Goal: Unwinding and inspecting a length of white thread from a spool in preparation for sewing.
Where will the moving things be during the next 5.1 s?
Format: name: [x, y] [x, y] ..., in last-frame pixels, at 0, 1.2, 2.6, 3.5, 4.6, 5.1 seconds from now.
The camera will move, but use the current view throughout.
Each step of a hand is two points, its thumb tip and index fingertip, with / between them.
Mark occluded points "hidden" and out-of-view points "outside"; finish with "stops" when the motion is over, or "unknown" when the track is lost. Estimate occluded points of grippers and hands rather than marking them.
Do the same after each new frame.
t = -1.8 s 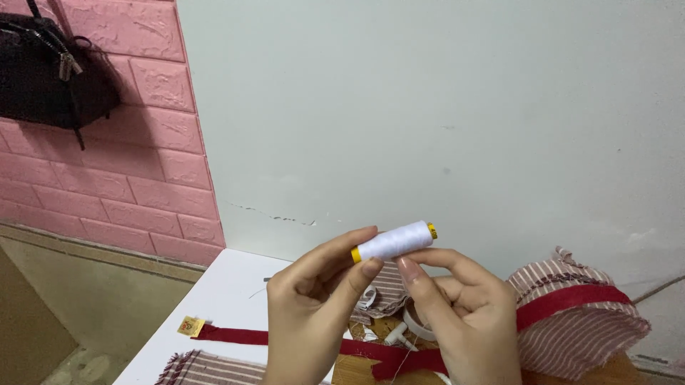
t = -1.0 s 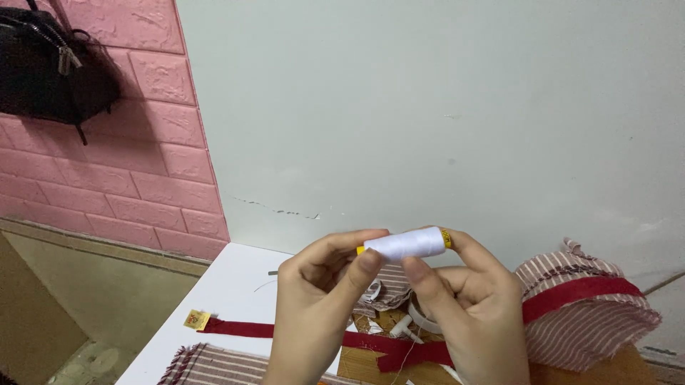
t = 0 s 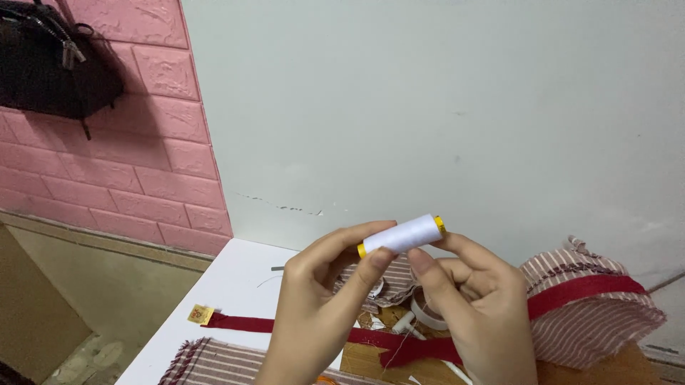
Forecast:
white thread spool with yellow core: [402, 236] [403, 243] [402, 269] [388, 243] [372, 230] [359, 223]
left hand: [387, 253]/[395, 231] [375, 238]/[411, 239] [386, 254]/[420, 250] [382, 251]/[393, 218] [379, 245]/[376, 207] [365, 238]/[362, 203]
right hand: [416, 256]/[412, 232] [417, 266]/[414, 269] [421, 271]/[416, 272] [414, 260]/[407, 257] [429, 248]/[422, 248] [407, 265]/[400, 265]

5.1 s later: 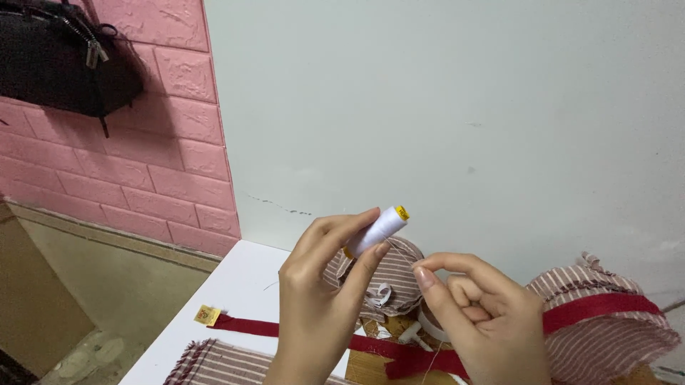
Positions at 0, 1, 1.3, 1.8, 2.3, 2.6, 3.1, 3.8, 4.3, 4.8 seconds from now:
white thread spool with yellow core: [377, 232] [385, 242] [388, 243] [394, 244] [396, 241] [398, 245] [410, 248] stops
left hand: [382, 247]/[379, 212] [391, 255]/[390, 226] [391, 257]/[393, 228] [397, 259]/[397, 229] [396, 258]/[396, 227] [401, 260]/[399, 231] [406, 264]/[408, 236] [397, 255]/[410, 238] [414, 270]/[417, 236] [408, 264]/[410, 234]
right hand: [422, 276]/[414, 275] [412, 284]/[412, 234] [401, 282]/[391, 251] [423, 262]/[413, 261] [419, 266]/[411, 267] [424, 268]/[416, 265] [427, 264]/[421, 248] [432, 267]/[421, 257] [437, 263]/[423, 262] [438, 263]/[423, 258]

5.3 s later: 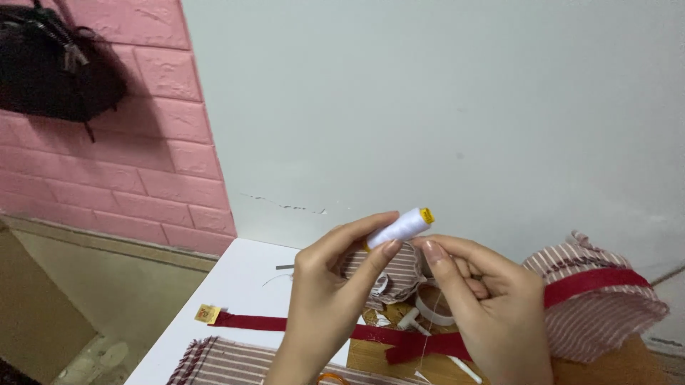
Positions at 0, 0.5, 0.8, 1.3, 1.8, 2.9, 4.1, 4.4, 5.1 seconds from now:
white thread spool with yellow core: [398, 230] [396, 230] [404, 236] [411, 238] [412, 239] [408, 248] [419, 251] stops
left hand: [396, 247]/[397, 218] [394, 247]/[395, 218] [397, 250]/[403, 224] [392, 243]/[409, 227] [392, 243]/[411, 228] [381, 229]/[413, 236] [402, 250]/[424, 242] stops
right hand: [429, 254]/[417, 239] [432, 255]/[415, 243] [434, 253]/[422, 245] [440, 253]/[432, 229] [440, 255]/[434, 227] [445, 254]/[436, 235] [451, 248]/[440, 227] stops

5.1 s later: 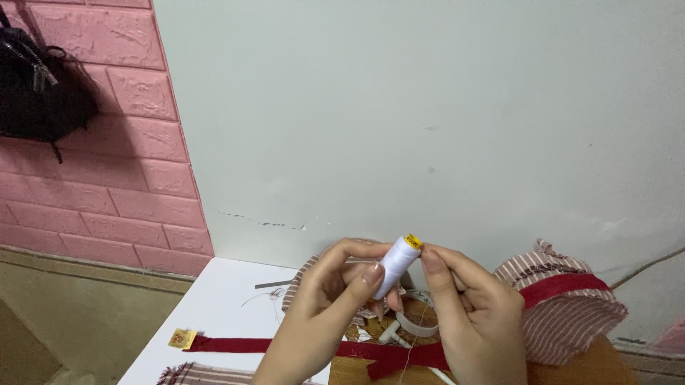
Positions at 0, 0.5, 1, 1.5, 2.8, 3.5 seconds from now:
white thread spool with yellow core: [395, 266] [393, 265] [359, 239] [292, 218] [392, 250] [397, 246]
left hand: [378, 269]/[398, 256] [376, 267]/[397, 254] [355, 253]/[362, 223] [268, 222]/[310, 204] [396, 287]/[396, 268] [401, 291]/[401, 299]
right hand: [427, 260]/[414, 243] [426, 259]/[413, 241] [412, 294]/[406, 269] [443, 294]/[430, 276] [411, 283]/[414, 249] [414, 278]/[418, 249]

